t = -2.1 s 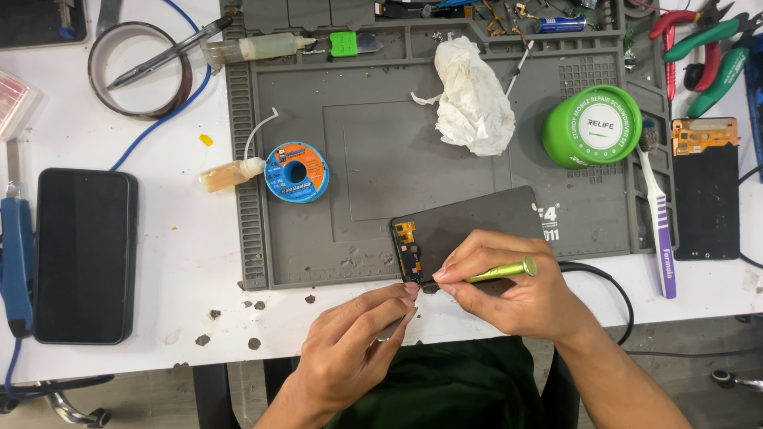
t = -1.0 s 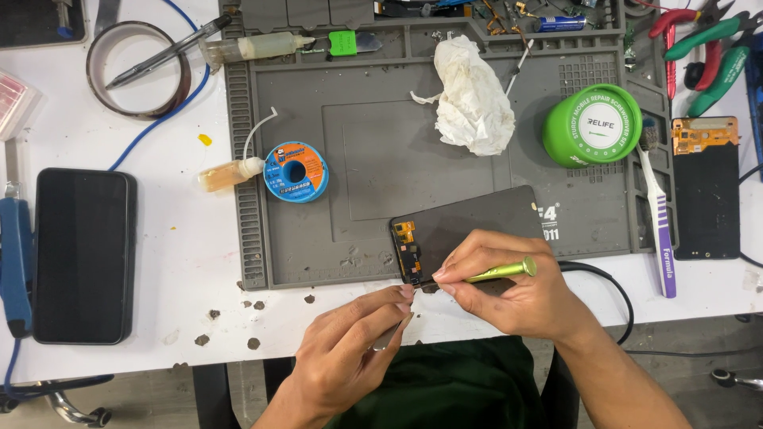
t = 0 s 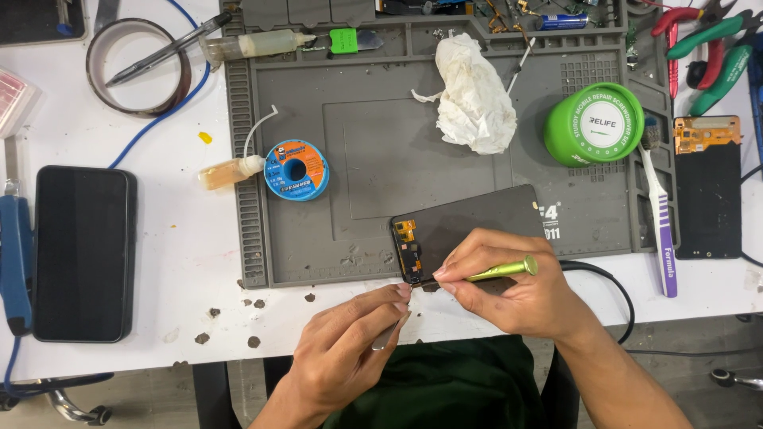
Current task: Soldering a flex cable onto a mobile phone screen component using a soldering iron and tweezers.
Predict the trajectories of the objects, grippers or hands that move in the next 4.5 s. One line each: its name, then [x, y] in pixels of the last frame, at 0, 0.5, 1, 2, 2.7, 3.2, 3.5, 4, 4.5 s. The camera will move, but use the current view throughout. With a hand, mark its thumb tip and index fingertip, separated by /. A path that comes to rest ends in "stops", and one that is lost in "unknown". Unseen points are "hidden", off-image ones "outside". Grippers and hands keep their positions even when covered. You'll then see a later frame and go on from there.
metal tweezers: [383, 337] [383, 338] [384, 340] [385, 342] [391, 340] [390, 341] [389, 340] [383, 336] [345, 308]
left hand: [400, 312]/[402, 308] [396, 312]/[401, 311] [396, 313]/[401, 311] [399, 312]/[403, 313] [401, 315]/[406, 312] [399, 314]/[405, 312] [399, 312]/[404, 310] [400, 309]/[401, 305] [364, 285]/[361, 278]

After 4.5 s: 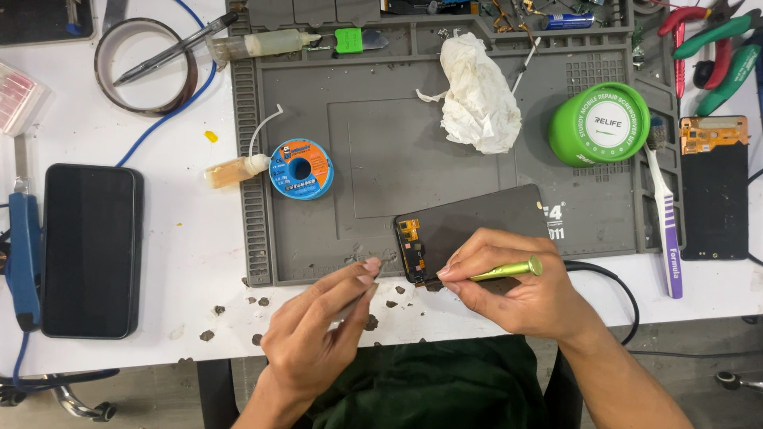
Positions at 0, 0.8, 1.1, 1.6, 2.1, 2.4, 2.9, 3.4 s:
green precision screwdriver: [498, 272] [499, 271] [512, 281] [566, 294] [587, 345] outside [628, 300] [732, 292]
metal tweezers: [349, 306] [342, 297] [344, 297] [336, 286] [346, 249] [311, 244] [302, 244] [302, 244]
black soldering iron: hidden hidden [445, 283] [485, 310] [584, 344] [724, 301] [573, 293] [523, 279]
left hand: [368, 284]/[365, 277] [349, 289]/[344, 284] [349, 285]/[342, 282] [303, 284]/[318, 260] [327, 258]/[329, 258] [308, 264]/[298, 243] [587, 362]/[564, 324] [551, 340]/[552, 287]
right hand: [447, 284]/[447, 280] [453, 284]/[453, 281] [466, 297]/[464, 294] [529, 298]/[514, 288] [565, 357]/[573, 337] [715, 300]/[727, 300] [572, 297]/[584, 290] [741, 289]/[702, 252]

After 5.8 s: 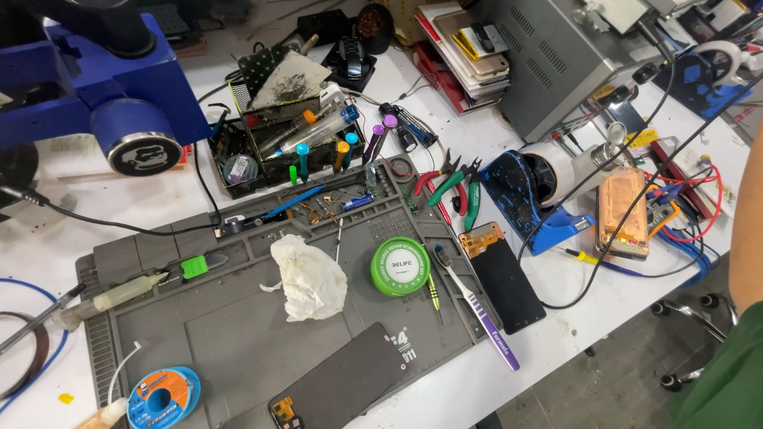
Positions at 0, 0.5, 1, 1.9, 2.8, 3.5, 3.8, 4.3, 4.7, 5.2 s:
gray phone screen with small flex circuit: [337, 384] [337, 384] [337, 384] [337, 384] [337, 384] [337, 384] [332, 391] [337, 392] [575, 320] [546, 303]
black phone screen with large orange flex cable: [502, 278] [502, 278] [502, 278] [502, 278] [502, 278] outside outside outside outside outside

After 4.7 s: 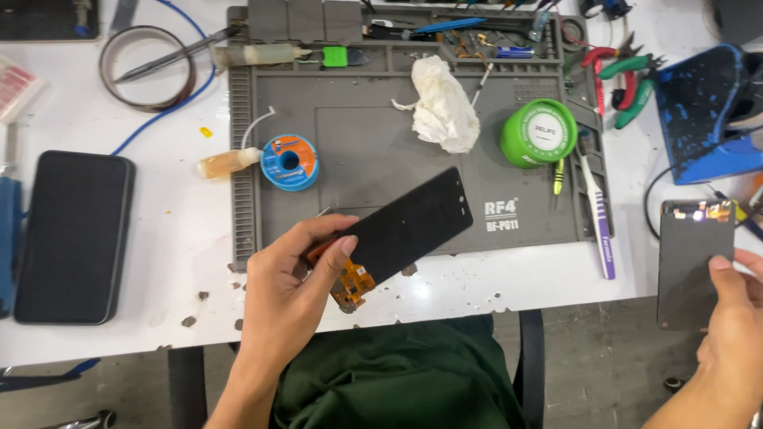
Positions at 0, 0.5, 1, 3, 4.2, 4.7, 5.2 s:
gray phone screen with small flex circuit: [695, 263] [669, 237] [657, 228] stops
black phone screen with large orange flex cable: [393, 236] [485, 350] [475, 266] [423, 212] stops
crumpled white tissue: [442, 105] [442, 105] [442, 105] [442, 105] [432, 355] [515, 234] [372, 234]
left hand: [349, 246]/[357, 231] [456, 324]/[468, 318] [438, 247]/[444, 229] [495, 382]/[497, 265] [393, 340]/[426, 267] [315, 242]/[315, 235] [363, 274]/[345, 248]
right hand: [717, 260]/[731, 250] [693, 231]/[705, 221] [480, 303]/[493, 231] unknown

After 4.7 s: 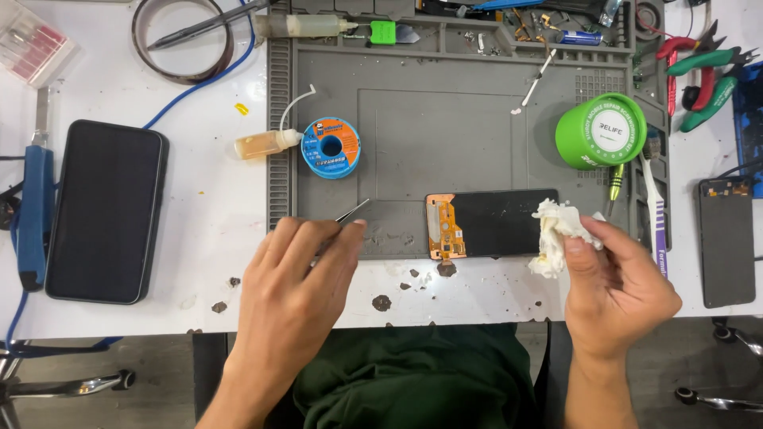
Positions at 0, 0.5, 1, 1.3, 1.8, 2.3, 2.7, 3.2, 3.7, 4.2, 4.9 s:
crumpled white tissue: [560, 236] [409, 227] [398, 232] [403, 230] [498, 124] stops
left hand: [354, 234]/[357, 227] [401, 270]/[383, 242] [395, 267]/[380, 243] [394, 269]/[380, 243] [354, 244]/[375, 250] [346, 240]/[373, 244] [349, 239]/[375, 243] [347, 235]/[369, 249] [344, 238]/[370, 254] [380, 232]/[372, 251] [383, 256]/[377, 248]
right hand: [570, 234]/[590, 219] [417, 224]/[409, 218] [405, 235]/[396, 231] [410, 229]/[402, 223] [509, 135]/[538, 91] [554, 180]/[564, 163] [540, 186]/[548, 171] [533, 191]/[537, 179] stops

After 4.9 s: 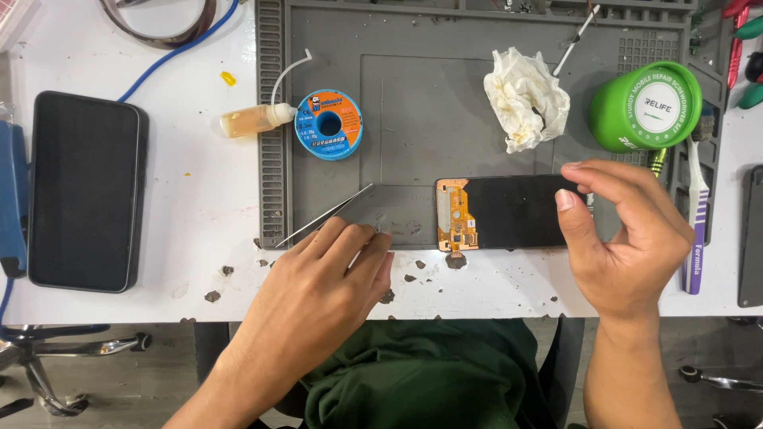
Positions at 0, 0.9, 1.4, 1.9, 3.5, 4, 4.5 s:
crumpled white tissue: [526, 99] [515, 210] [471, 253] [473, 246] [514, 118] stops
small squeeze bottle of amber liquid: [256, 119] [256, 119] [256, 119] [256, 119] [256, 119] [256, 119] [224, 126]
left hand: [386, 252]/[379, 244] [450, 286]/[451, 262] [447, 293]/[439, 272] [455, 292]/[445, 266] [460, 263]/[455, 261] [257, 155]/[242, 86] [237, 134]/[211, 103]
right hand: [565, 184]/[569, 174] [547, 210]/[535, 204] [478, 271]/[471, 264] [485, 264]/[480, 256] unknown

